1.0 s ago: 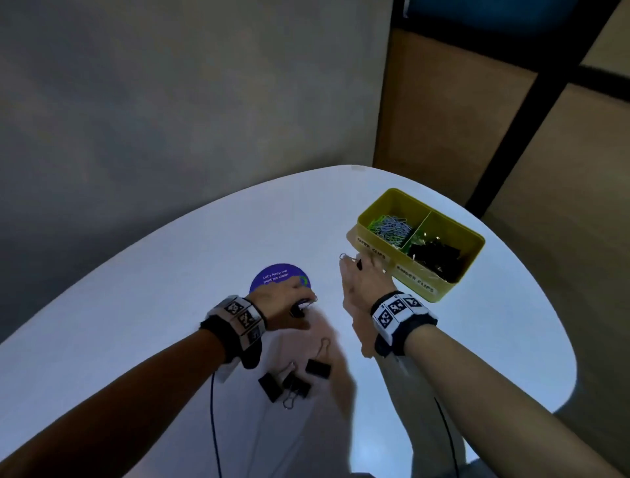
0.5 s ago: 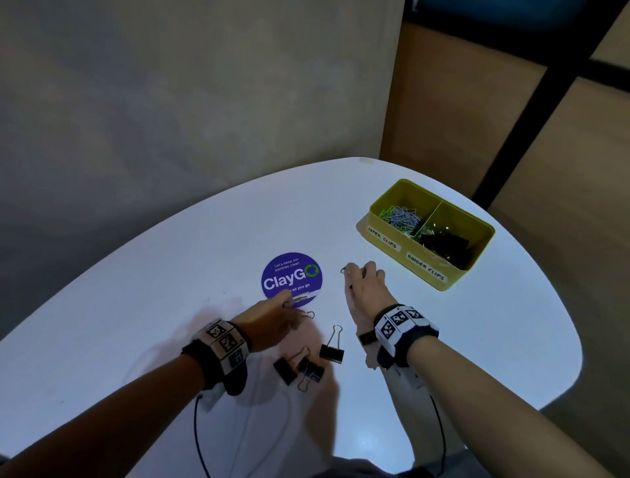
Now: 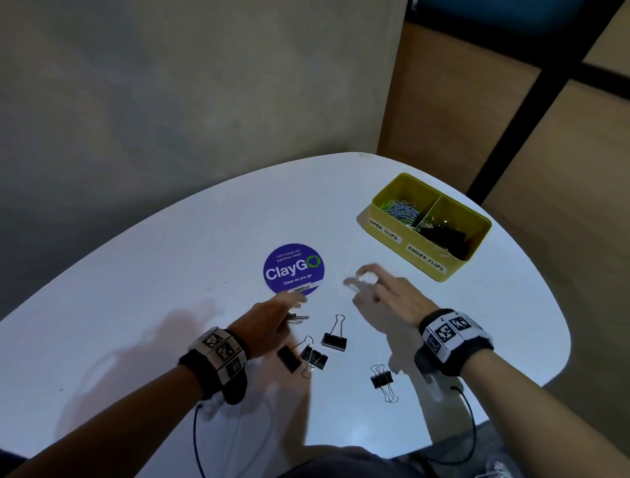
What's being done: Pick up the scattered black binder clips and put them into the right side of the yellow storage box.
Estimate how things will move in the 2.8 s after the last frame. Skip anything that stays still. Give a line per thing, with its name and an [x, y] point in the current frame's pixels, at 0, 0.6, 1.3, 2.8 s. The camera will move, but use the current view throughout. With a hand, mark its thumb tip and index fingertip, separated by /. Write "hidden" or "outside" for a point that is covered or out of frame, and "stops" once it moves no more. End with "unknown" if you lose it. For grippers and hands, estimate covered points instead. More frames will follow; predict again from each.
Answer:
black binder clip: [361, 293] [379, 339] [485, 204] hidden
black binder clip: [335, 340] [339, 341] [432, 200] hidden
black binder clip: [382, 379] [367, 350] [474, 197] hidden
left hand: [280, 321]/[302, 309] [344, 348]/[345, 329] [447, 205]/[445, 204] [320, 366]/[335, 343]
right hand: [369, 284]/[359, 281] [370, 360]/[376, 349] [462, 204]/[468, 201] [499, 433]/[497, 458]

